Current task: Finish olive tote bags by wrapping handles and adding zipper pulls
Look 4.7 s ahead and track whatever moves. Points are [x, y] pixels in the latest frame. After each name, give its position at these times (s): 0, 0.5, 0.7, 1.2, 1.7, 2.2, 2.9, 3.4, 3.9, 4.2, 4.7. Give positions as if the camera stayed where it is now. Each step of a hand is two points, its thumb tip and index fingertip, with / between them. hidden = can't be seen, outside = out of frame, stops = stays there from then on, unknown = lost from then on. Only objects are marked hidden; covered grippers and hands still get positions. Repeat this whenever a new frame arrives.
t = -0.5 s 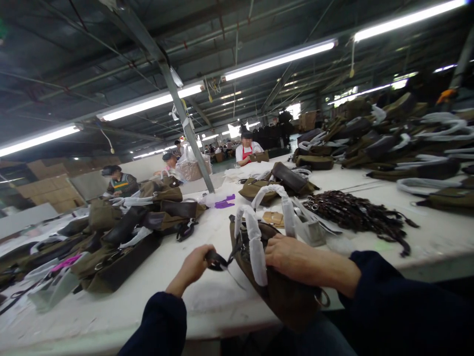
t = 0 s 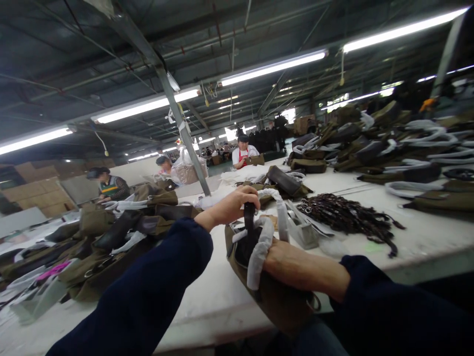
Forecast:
olive tote bag with white-wrapped handles: [273, 281] [275, 279] [273, 279] [275, 284] [282, 286] [277, 286] [273, 290] [270, 288] [266, 283] [268, 280] [272, 256]
dark folded shoulder strap: [250, 216] [234, 201] [229, 207] [237, 245] [246, 242] [251, 237] hidden hidden hidden hidden hidden
left hand: [253, 211]/[260, 212] [238, 195]/[239, 191] [232, 198]/[233, 194] [238, 239]/[250, 229] [256, 243]/[248, 215] [241, 253]/[236, 217] [226, 246]/[223, 250] [236, 246]/[232, 255] [228, 247]/[226, 256] [228, 243]/[225, 251] [234, 244]/[237, 229]
right hand: [261, 264]/[254, 278] [265, 254]/[257, 258] [261, 228]/[249, 231] [255, 233]/[244, 228] [257, 237]/[245, 215] [260, 243]/[254, 240] [256, 254]/[252, 254] unknown

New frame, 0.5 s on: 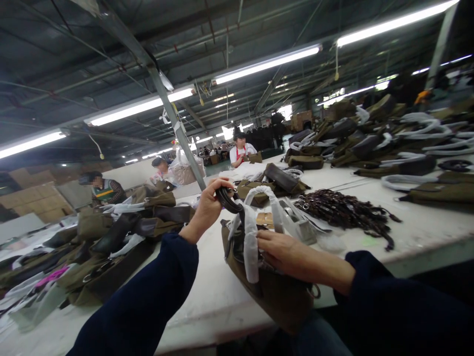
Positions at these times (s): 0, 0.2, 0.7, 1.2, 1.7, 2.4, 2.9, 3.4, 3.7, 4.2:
olive tote bag with white-wrapped handles: [271, 279] [269, 279] [271, 283] [278, 285] [274, 285] [270, 289] [268, 287] [263, 283] [265, 279] [269, 255]
dark folded shoulder strap: [229, 202] [224, 208] [233, 246] [242, 243] [247, 237] hidden hidden hidden hidden hidden
left hand: [233, 195]/[234, 191] [227, 198]/[228, 194] [234, 239]/[245, 229] [252, 243]/[244, 215] [237, 254]/[231, 217] [223, 246]/[219, 251] [232, 246]/[229, 256] [224, 248]/[223, 257] [225, 243]/[222, 251] [231, 244]/[234, 229]
right hand: [261, 254]/[253, 258] [256, 228]/[245, 232] [250, 233]/[239, 228] [253, 237]/[240, 215] [256, 242]/[251, 239] [253, 254]/[249, 254] unknown

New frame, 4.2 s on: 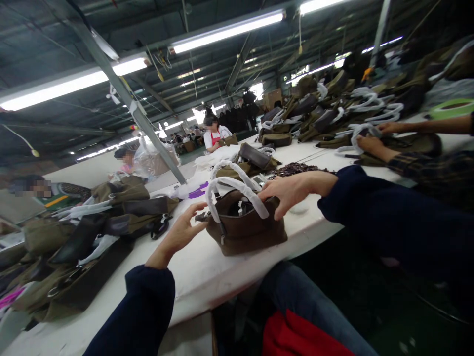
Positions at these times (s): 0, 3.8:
olive tote bag with white-wrapped handles: [244, 223] [249, 233]
left hand: [209, 221]/[211, 207] [210, 229]/[217, 226]
right hand: [273, 213]/[263, 209] [237, 226]/[228, 222]

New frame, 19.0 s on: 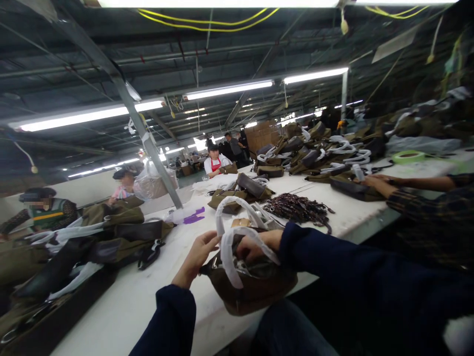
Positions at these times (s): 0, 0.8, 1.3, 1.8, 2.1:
olive tote bag with white-wrapped handles: [250, 277] [253, 274] [254, 284] [258, 304] [258, 316]
left hand: [221, 237]/[224, 235] [203, 255]/[214, 246] [205, 228]/[218, 232] [208, 231]/[218, 234] [212, 233]/[221, 235]
right hand: [247, 261]/[241, 261] [238, 260]/[232, 260] unknown

